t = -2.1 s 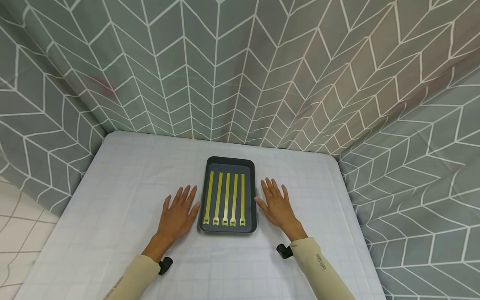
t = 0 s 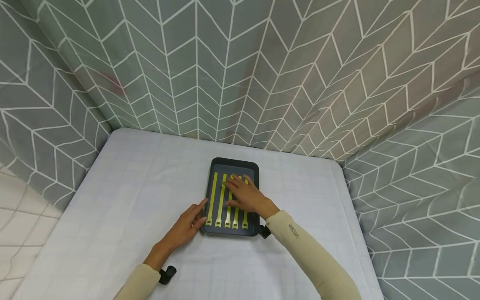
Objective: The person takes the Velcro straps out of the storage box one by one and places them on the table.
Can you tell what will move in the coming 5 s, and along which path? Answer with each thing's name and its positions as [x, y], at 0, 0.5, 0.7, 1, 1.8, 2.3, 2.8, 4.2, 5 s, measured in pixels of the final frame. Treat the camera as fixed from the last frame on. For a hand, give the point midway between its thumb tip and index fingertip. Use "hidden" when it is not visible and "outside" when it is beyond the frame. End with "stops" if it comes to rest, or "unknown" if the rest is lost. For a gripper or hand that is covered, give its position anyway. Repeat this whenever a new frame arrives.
yellow Velcro strap: [213, 198] [213, 198] [213, 198] [212, 199] [209, 199] [215, 193] [222, 190] [271, 185] [286, 193]
right hand: [222, 195] [212, 196] [210, 198] [209, 200] [207, 199] [213, 192] [225, 187] [269, 182] [286, 192]

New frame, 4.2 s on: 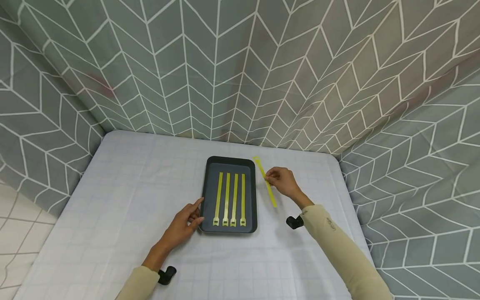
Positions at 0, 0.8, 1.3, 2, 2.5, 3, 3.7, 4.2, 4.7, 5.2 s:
yellow Velcro strap: [266, 182] [283, 189] [291, 196] [300, 200] stops
right hand: [264, 179] [283, 188] [292, 194] [300, 197] [302, 199] [302, 199] [297, 190] [285, 187] [271, 183] [254, 182]

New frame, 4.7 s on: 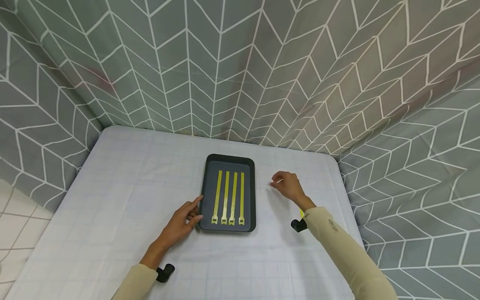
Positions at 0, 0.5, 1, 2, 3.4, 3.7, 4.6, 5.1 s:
yellow Velcro strap: [217, 197] [217, 197] [217, 197] [217, 197] [215, 197] [214, 197] [214, 191] [221, 183]
right hand: [271, 183] [254, 181] [242, 184] [215, 196] [210, 199] [210, 198] [211, 192] [219, 185]

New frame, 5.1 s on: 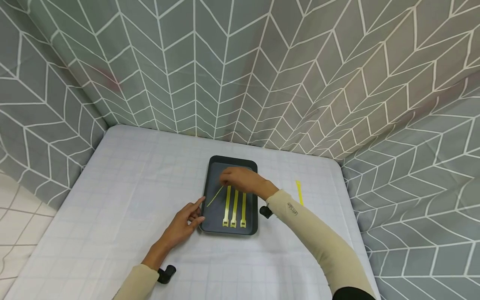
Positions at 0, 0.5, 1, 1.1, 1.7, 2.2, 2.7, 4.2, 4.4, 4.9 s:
yellow Velcro strap: [223, 185] [233, 179] [246, 175] [248, 173] [270, 181] [279, 190] [289, 201] [296, 204] stops
right hand: [222, 186] [231, 180] [244, 176] [246, 176] [266, 179] [279, 188] [290, 199] [296, 202] stops

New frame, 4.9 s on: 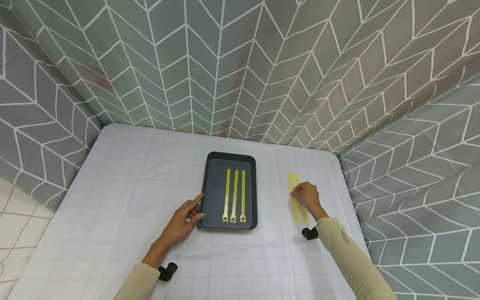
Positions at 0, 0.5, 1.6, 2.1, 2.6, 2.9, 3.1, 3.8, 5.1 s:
yellow Velcro strap: [227, 195] [227, 195] [227, 195] [227, 195] [227, 195] [227, 195] [226, 195] [224, 196] [229, 182]
right hand: [293, 194] [280, 185] [248, 178] [232, 185] [223, 195] [223, 197] [222, 198] [219, 198] [225, 184]

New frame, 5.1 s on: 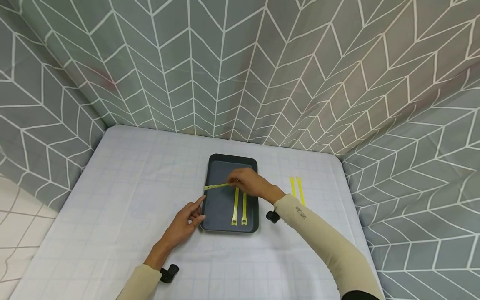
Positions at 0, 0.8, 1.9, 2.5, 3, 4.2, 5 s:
yellow Velcro strap: [230, 184] [247, 180] [273, 191] [286, 199] stops
right hand: [227, 186] [244, 179] [273, 188] [286, 195] stops

